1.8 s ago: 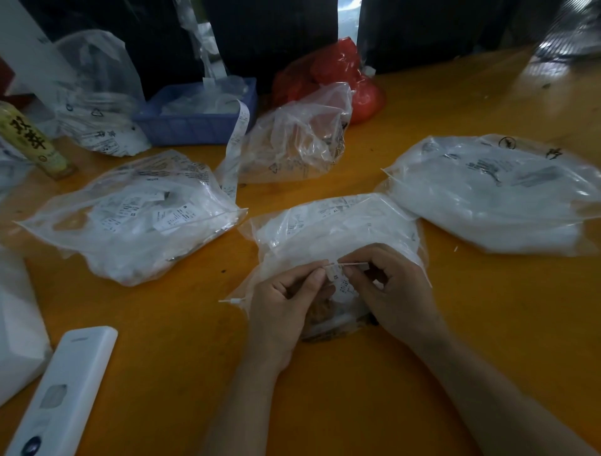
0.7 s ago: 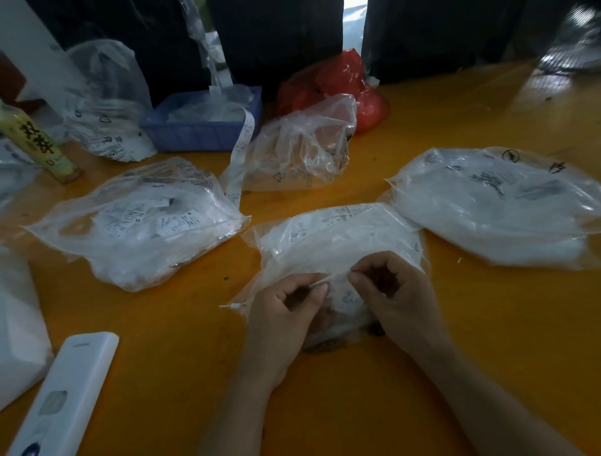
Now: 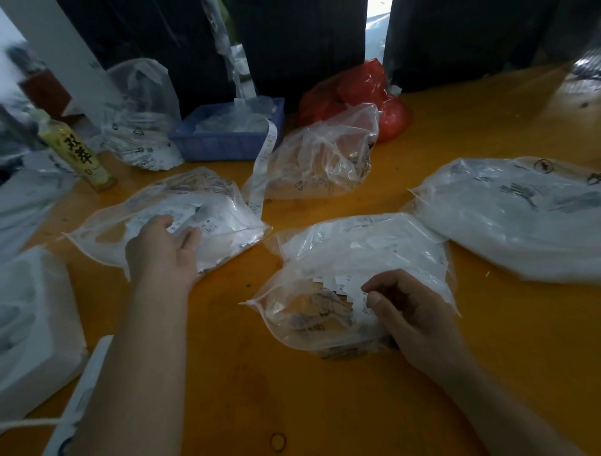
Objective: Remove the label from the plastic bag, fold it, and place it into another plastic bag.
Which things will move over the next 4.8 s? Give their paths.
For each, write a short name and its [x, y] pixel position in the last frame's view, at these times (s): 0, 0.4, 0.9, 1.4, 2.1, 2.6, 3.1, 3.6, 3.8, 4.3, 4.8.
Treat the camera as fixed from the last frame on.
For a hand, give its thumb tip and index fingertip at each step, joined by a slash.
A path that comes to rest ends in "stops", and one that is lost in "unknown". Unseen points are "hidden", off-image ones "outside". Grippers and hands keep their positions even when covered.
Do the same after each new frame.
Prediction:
small clear plastic pouch: hidden hidden hidden hidden hidden hidden [542, 181] [347, 293] [347, 286] [348, 284] [350, 292]
left hand: [173, 219]/[176, 220] [162, 213]/[169, 204] [359, 280]/[357, 273] [358, 281]/[355, 284] [346, 278]/[347, 278] [343, 286]/[360, 285] [337, 286]/[361, 285] [338, 278]/[358, 282] [338, 279]/[356, 281] [336, 281]/[344, 276] [335, 287]/[346, 281]
right hand: [373, 293]/[365, 289] [387, 297]/[379, 261] [376, 279]/[377, 282] [428, 239]/[424, 228] [525, 212]/[514, 222] [514, 205]/[511, 213] [549, 170]/[553, 205] [356, 319]/[349, 298] [370, 273]/[365, 274] [390, 275]/[383, 268] [389, 283]/[390, 280]

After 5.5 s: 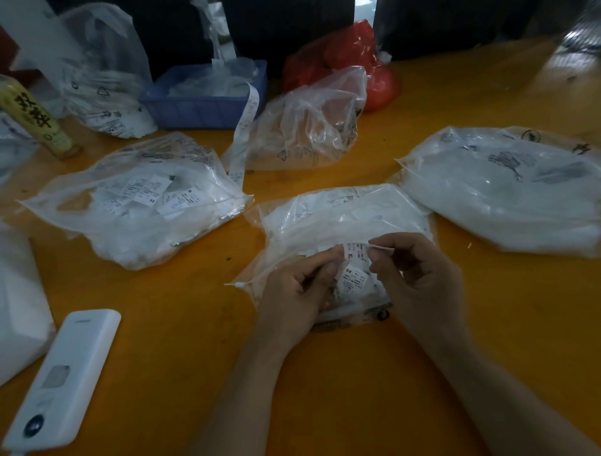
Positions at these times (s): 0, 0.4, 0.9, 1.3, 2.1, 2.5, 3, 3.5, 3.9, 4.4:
white printed label: [357, 252] [353, 256] [349, 254] [345, 258] [341, 264] [347, 259] [347, 259] [344, 258] [343, 257] [335, 257]
left hand: [336, 258]/[345, 244] [339, 264]/[342, 248] [343, 264]/[343, 255] [331, 259]/[341, 252] [329, 253]/[331, 246] [338, 257]/[331, 242] [318, 250]/[323, 245] [334, 255]/[331, 250] [331, 254]/[331, 249] [307, 243]/[319, 249]
right hand: [372, 248]/[375, 240] [369, 252]/[369, 243] [368, 253]/[368, 246] [368, 254]/[360, 241] [355, 259]/[354, 246] [365, 252]/[361, 241] [369, 250]/[362, 255] [362, 251]/[357, 252] [359, 255]/[359, 252] [355, 261]/[365, 242]

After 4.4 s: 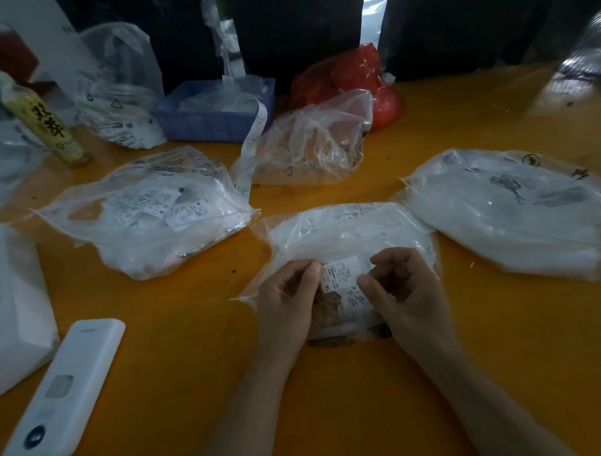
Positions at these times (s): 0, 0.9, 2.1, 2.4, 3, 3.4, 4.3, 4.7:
white printed label: [341, 274] hidden [144, 215] stops
left hand: [313, 259]/[325, 265] [146, 195]/[133, 187] [331, 270]/[343, 281] [332, 270]/[344, 281] stops
right hand: [361, 279]/[370, 260] [364, 279]/[361, 274] [530, 178]/[536, 198] [534, 199]/[531, 200] [542, 193]/[537, 228] [536, 195]/[552, 177] [512, 195]/[535, 229] [547, 170]/[555, 204]

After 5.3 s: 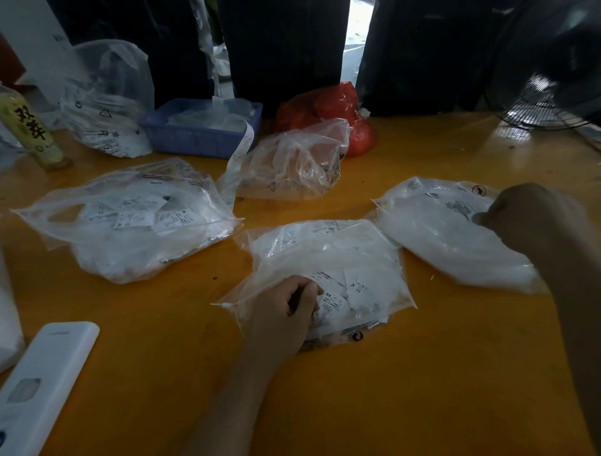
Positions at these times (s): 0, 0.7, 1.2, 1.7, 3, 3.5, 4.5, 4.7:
white printed label: hidden hidden hidden hidden [350, 287] [344, 246] [338, 258] [329, 263]
small clear plastic pouch: [477, 219] [328, 286] [302, 280] [302, 282] [303, 279] [307, 278] stops
left hand: [310, 280]/[322, 291] [329, 289]/[330, 281] [297, 279]/[292, 274] [300, 275]/[294, 267] [289, 271]/[296, 265] [296, 276]/[302, 267] [302, 279]/[306, 270] [302, 280]/[306, 270]
right hand: [473, 215]/[498, 233] [333, 281]/[325, 268] [339, 295]/[328, 288] [327, 307]/[319, 291] [334, 287]/[327, 267] [344, 247]/[345, 255] [334, 259]/[337, 258] [328, 262]/[331, 261]

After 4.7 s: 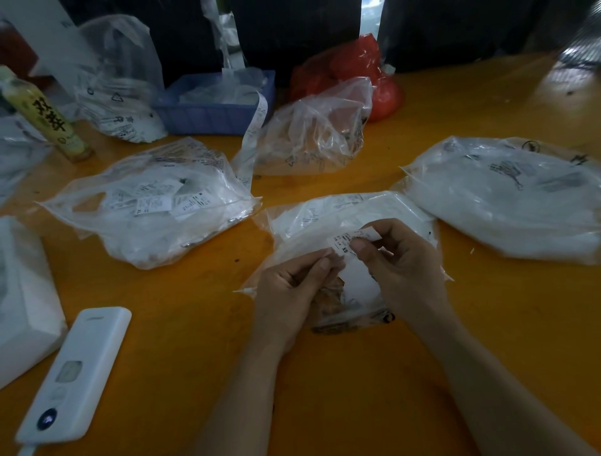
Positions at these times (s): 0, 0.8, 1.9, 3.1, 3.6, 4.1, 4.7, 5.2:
white printed label: [355, 241] [345, 254] [355, 242] [363, 242] [348, 243] [343, 250] [341, 259] [332, 278]
small clear plastic pouch: [335, 260] [336, 260] [336, 258] [334, 262] [335, 261] [335, 261] [337, 263] [330, 279]
right hand: [353, 239]/[357, 238] [346, 253]/[352, 248] [354, 243]/[357, 239] [362, 238]/[366, 236] [349, 241]/[351, 236] [349, 246]/[349, 241] [350, 254]/[343, 236] [336, 271]/[338, 258]

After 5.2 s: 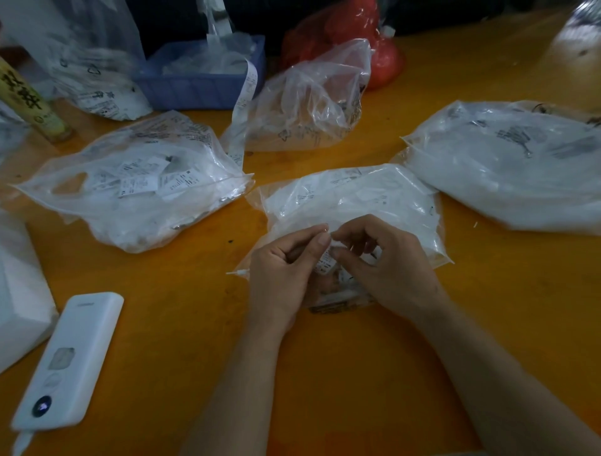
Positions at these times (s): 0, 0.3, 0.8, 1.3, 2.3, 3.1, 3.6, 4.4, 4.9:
white printed label: [329, 257] [338, 239] [167, 172] [153, 176] stops
small clear plastic pouch: [328, 258] [336, 241] [168, 177] hidden hidden hidden hidden hidden hidden
small clear plastic pouch: hidden hidden hidden hidden hidden hidden hidden [515, 119] [336, 233]
left hand: [324, 232]/[324, 221] [325, 237]/[322, 223] [157, 183]/[140, 164] [134, 180]/[121, 174] [346, 234]/[343, 213] [329, 229]/[325, 216] [326, 239]/[347, 235] [332, 229]/[351, 228] [322, 232]/[333, 237]
right hand: [334, 249]/[336, 236] [354, 223]/[356, 218] [375, 217]/[369, 220] [357, 237]/[355, 230] [360, 226]/[359, 226] [496, 156]/[508, 144] [511, 169]/[499, 166] [542, 101]/[550, 83] [352, 228]/[341, 221]

